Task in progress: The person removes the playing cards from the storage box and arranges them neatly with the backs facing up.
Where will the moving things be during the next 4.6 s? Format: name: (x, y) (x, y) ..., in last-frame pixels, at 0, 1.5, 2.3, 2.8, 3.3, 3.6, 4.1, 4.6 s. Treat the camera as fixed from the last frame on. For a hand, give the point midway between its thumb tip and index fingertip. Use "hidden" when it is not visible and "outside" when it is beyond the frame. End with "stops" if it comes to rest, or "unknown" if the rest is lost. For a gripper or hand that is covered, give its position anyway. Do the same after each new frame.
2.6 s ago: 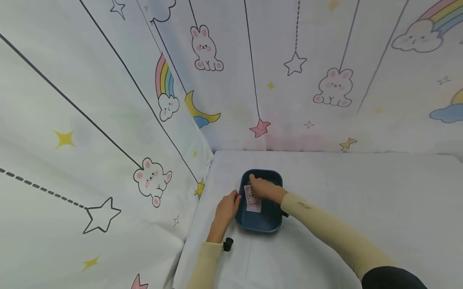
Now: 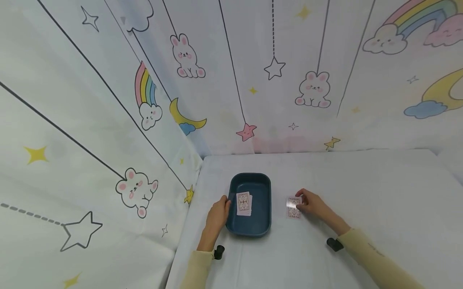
right hand: (299, 203) (297, 197) (261, 183) (242, 189) (245, 200) (244, 198) (246, 192) (249, 192)

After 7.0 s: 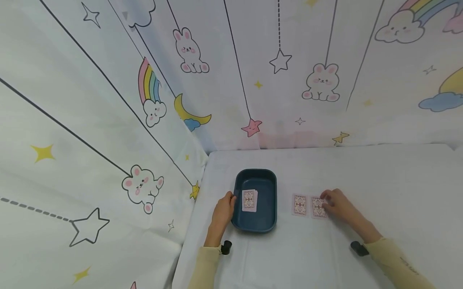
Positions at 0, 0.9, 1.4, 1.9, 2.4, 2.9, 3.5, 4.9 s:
red-backed playing card: (249, 199) (249, 199) (249, 199) (249, 199) (249, 199) (253, 195) (301, 191) (339, 206)
right hand: (324, 203) (296, 195) (254, 196) (251, 199) (252, 190) (259, 188) (306, 184) (344, 199)

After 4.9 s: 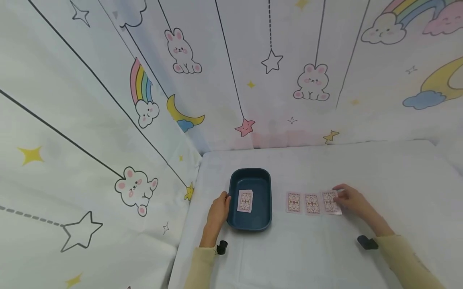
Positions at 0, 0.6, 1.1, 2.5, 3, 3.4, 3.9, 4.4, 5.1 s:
red-backed playing card: (245, 201) (245, 201) (245, 201) (245, 201) (245, 201) (245, 201) (244, 199) (244, 196) (257, 192)
right hand: (336, 196) (338, 198) (338, 200) (259, 179) (244, 189) (244, 194) (244, 196) (244, 190) (258, 186)

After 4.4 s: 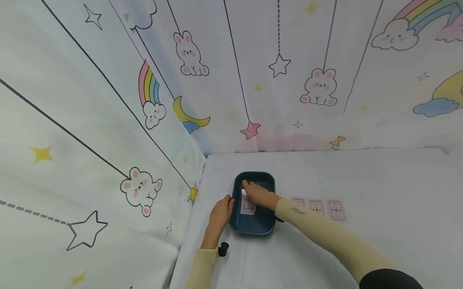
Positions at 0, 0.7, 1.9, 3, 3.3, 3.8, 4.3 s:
red-backed playing card: (248, 199) (261, 196) (328, 202) (356, 210) (355, 210) (355, 210) hidden
right hand: (248, 193) (262, 189) (329, 191) (358, 202) (360, 204) (359, 205) (341, 194)

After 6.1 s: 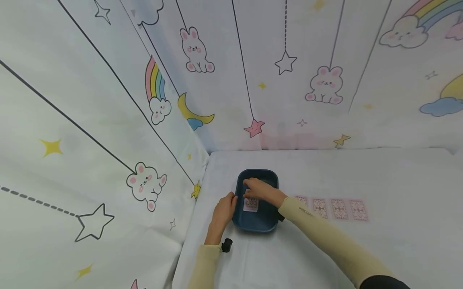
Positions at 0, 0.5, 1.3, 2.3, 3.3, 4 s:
red-backed playing card: (251, 201) (251, 200) (252, 196) (271, 193) (346, 199) (381, 210)
right hand: (245, 191) (252, 195) (255, 188) (275, 185) (350, 190) (391, 200)

